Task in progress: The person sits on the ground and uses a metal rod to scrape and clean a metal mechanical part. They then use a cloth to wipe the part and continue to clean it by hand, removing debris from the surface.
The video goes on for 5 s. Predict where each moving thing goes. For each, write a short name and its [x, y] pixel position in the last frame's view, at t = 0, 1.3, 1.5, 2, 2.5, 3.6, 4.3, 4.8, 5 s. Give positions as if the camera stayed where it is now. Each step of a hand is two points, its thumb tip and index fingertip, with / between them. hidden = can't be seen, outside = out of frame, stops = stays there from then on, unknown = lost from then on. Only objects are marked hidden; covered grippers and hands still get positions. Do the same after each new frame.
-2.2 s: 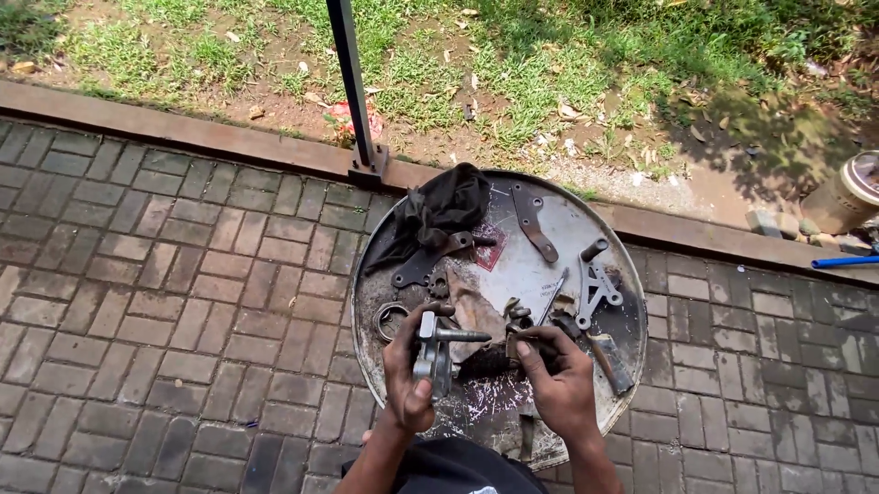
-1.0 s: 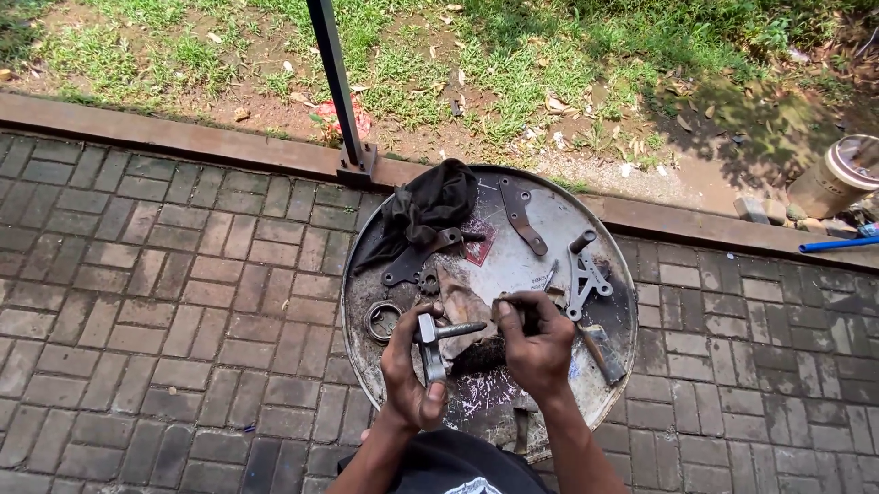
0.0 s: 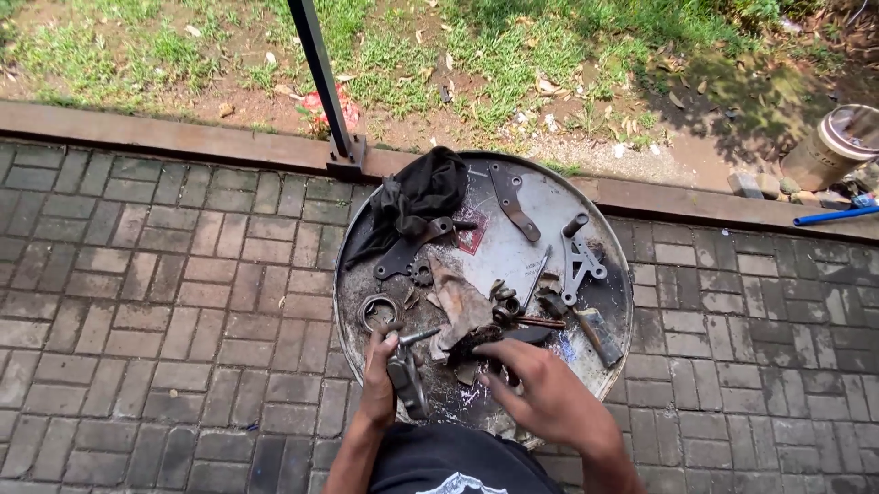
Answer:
silver metal bracket with pin: [407, 379] [429, 404] [429, 394] [447, 395] [434, 411] [466, 392] [461, 399] [438, 389] [448, 393]
dark wire brush: [497, 340] [490, 336] [501, 342] [510, 294] [492, 340] [513, 346] [469, 344] [475, 310] [472, 344]
dirty beige rag: [459, 302] [459, 302] [459, 302] [438, 309] [445, 345] [391, 306] stops
left hand: [392, 339]/[403, 327] [414, 366]/[421, 355] [414, 354]/[416, 347] [426, 352]/[429, 354] [428, 354]/[433, 356] [450, 340]/[452, 336] [436, 335]/[436, 334] [414, 328]/[417, 328] [429, 326]/[422, 323]
right hand: [479, 381]/[474, 349] [508, 353]/[508, 329] [535, 353]/[523, 349] [541, 290]/[542, 329] [505, 325]/[539, 351] [509, 319]/[496, 339] [495, 309]/[499, 334] [497, 292]/[494, 314] [494, 304]/[493, 327]

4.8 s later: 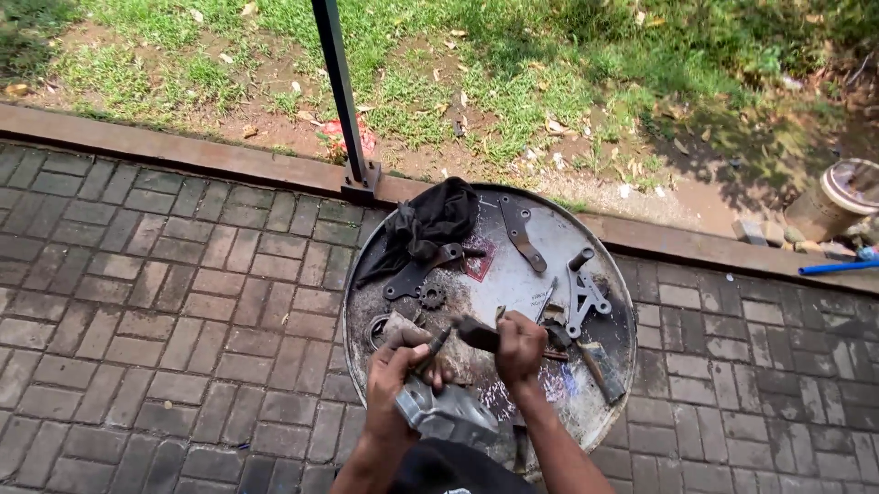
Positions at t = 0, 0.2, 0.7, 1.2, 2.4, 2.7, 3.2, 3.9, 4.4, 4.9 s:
dark wire brush: [482, 335] [474, 367] [458, 344] [451, 374] [492, 324] [474, 333] [511, 314] [492, 332] [506, 319] [525, 337]
right hand: [504, 319]/[501, 340] [502, 329]/[501, 352] [502, 313]/[503, 339] [499, 327]/[507, 352] [504, 313]/[504, 338] [493, 311]/[489, 337] [522, 302]/[515, 326] [501, 316]/[503, 339] [520, 298]/[510, 329] [535, 315]/[512, 340]

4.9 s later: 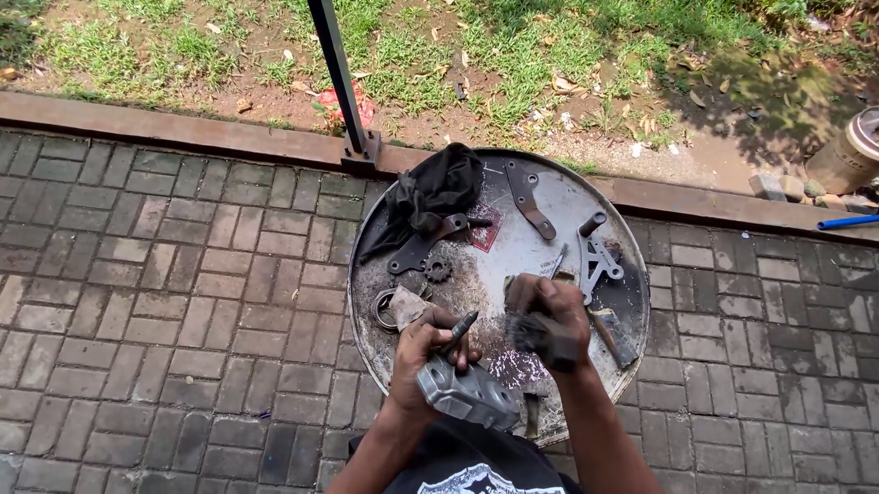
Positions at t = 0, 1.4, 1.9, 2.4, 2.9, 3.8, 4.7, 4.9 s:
silver metal bracket with pin: [466, 391] [401, 403] [424, 406] [440, 414] [455, 421] [454, 415] [447, 414] [438, 420]
dark wire brush: [543, 338] [524, 323] [550, 333] stops
dark sandpaper strip: [532, 412] [532, 412] [538, 397] [485, 352] [465, 342] [476, 341] [496, 354] [499, 361]
left hand: [448, 332]/[451, 328] [374, 343]/[388, 358] [402, 339]/[415, 348] [428, 341]/[440, 355] [449, 360]/[446, 364] [454, 350]/[451, 356] [441, 349]/[438, 352] [436, 352]/[437, 356]
right hand: [546, 291]/[522, 317] [537, 334]/[561, 347] [533, 404]/[538, 393] [484, 355]/[468, 344] [459, 355]/[463, 355] [469, 354]/[465, 345] [506, 318]/[488, 324] [517, 326]/[494, 329]

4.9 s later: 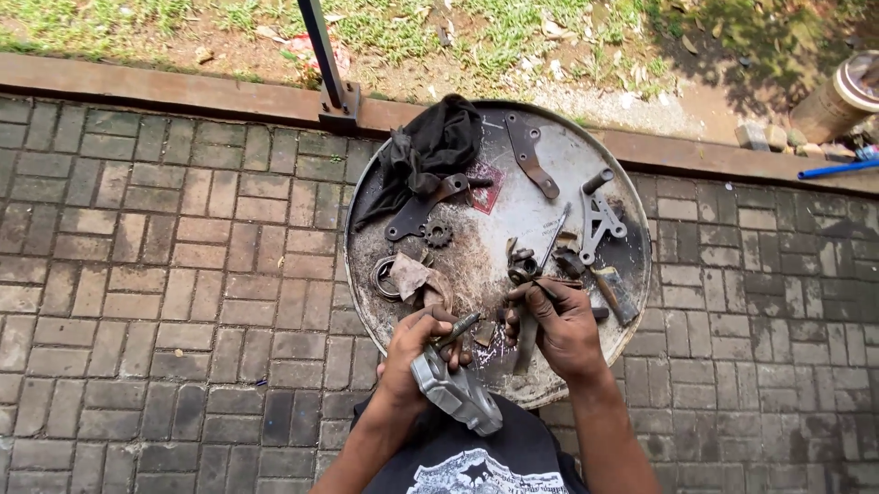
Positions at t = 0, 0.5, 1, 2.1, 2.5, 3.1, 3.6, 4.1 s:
silver metal bracket with pin: [455, 390] [441, 402] [435, 398] [458, 347] stops
dark sandpaper strip: [526, 333] [475, 321] [447, 314] [472, 275] [475, 271] [472, 280] [474, 282] [511, 278]
left hand: [449, 323]/[450, 326] [433, 334]/[435, 335] [426, 328]/[427, 340] [447, 288]/[451, 290] [451, 283]/[454, 289] [449, 282]/[450, 289] [442, 287]/[444, 291] [436, 287]/[438, 287]
right hand: [535, 294]/[510, 297] [474, 331]/[479, 324] [449, 315]/[447, 303] [468, 276]/[469, 264] [470, 276]/[471, 262] [469, 283]/[469, 270] [472, 288]/[469, 277] [514, 275]/[512, 265]

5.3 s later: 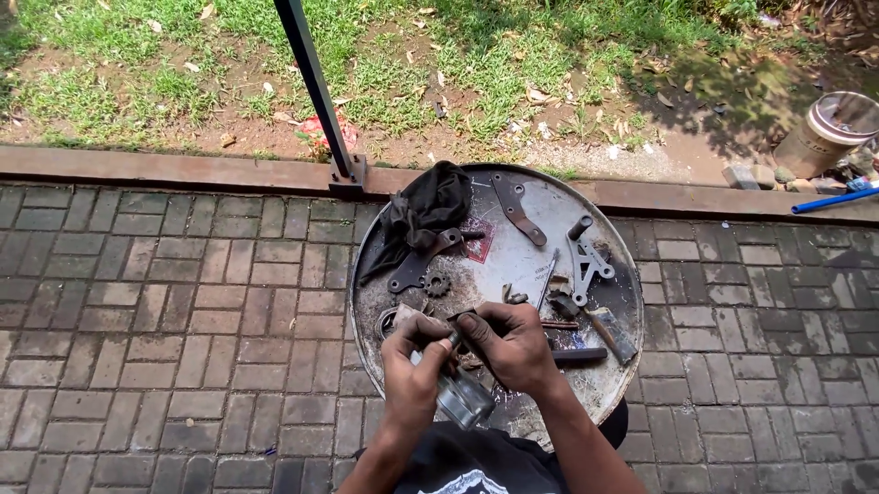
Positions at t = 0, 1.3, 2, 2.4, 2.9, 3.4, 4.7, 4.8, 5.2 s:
silver metal bracket with pin: [461, 397] [456, 413] [466, 414] [468, 420] [470, 417] [468, 421] [461, 421] stops
dark sandpaper strip: [463, 320] [494, 374] [503, 384] [498, 390] [504, 392] [498, 391] [516, 400] [521, 383] [498, 368]
left hand: [447, 339]/[448, 343] [464, 359]/[461, 362] [475, 360]/[472, 361] [481, 371]/[478, 373] [482, 369]/[479, 363] [484, 380]/[480, 372] [476, 379]/[462, 382] [469, 379]/[467, 373] [457, 365]/[456, 369]
right hand: [460, 324]/[459, 338] [475, 355]/[461, 325] [477, 348]/[471, 324] [476, 346]/[472, 327] [478, 346]/[470, 326] [470, 345]/[464, 337] [477, 345]/[472, 344] [499, 328]/[489, 329] [504, 351]/[501, 351]

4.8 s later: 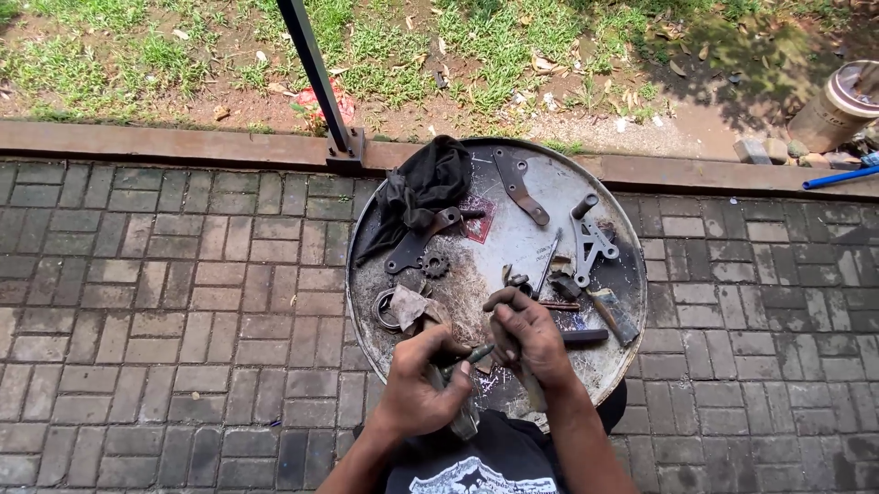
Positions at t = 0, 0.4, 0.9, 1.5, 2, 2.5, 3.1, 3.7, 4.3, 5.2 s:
dark sandpaper strip: [519, 368] [496, 352] [471, 327] [478, 325] [479, 330] [476, 326] [478, 317] [474, 321] [471, 336] [478, 336]
left hand: [466, 365]/[463, 359] [454, 350]/[453, 353] [458, 343]/[456, 344] [459, 346]/[455, 348] [457, 343]/[458, 347] [448, 340]/[443, 341] [447, 344]/[447, 340] [444, 344]/[447, 338] [447, 340]/[445, 340] [451, 338]/[454, 338]
right hand: [497, 311]/[487, 312] [502, 335]/[500, 335] [469, 325]/[470, 324] [477, 328]/[477, 323] [477, 334]/[475, 325] [473, 330]/[473, 320] [477, 317]/[476, 309] [469, 331]/[464, 312] [479, 335]/[480, 343] [486, 342]/[478, 334]

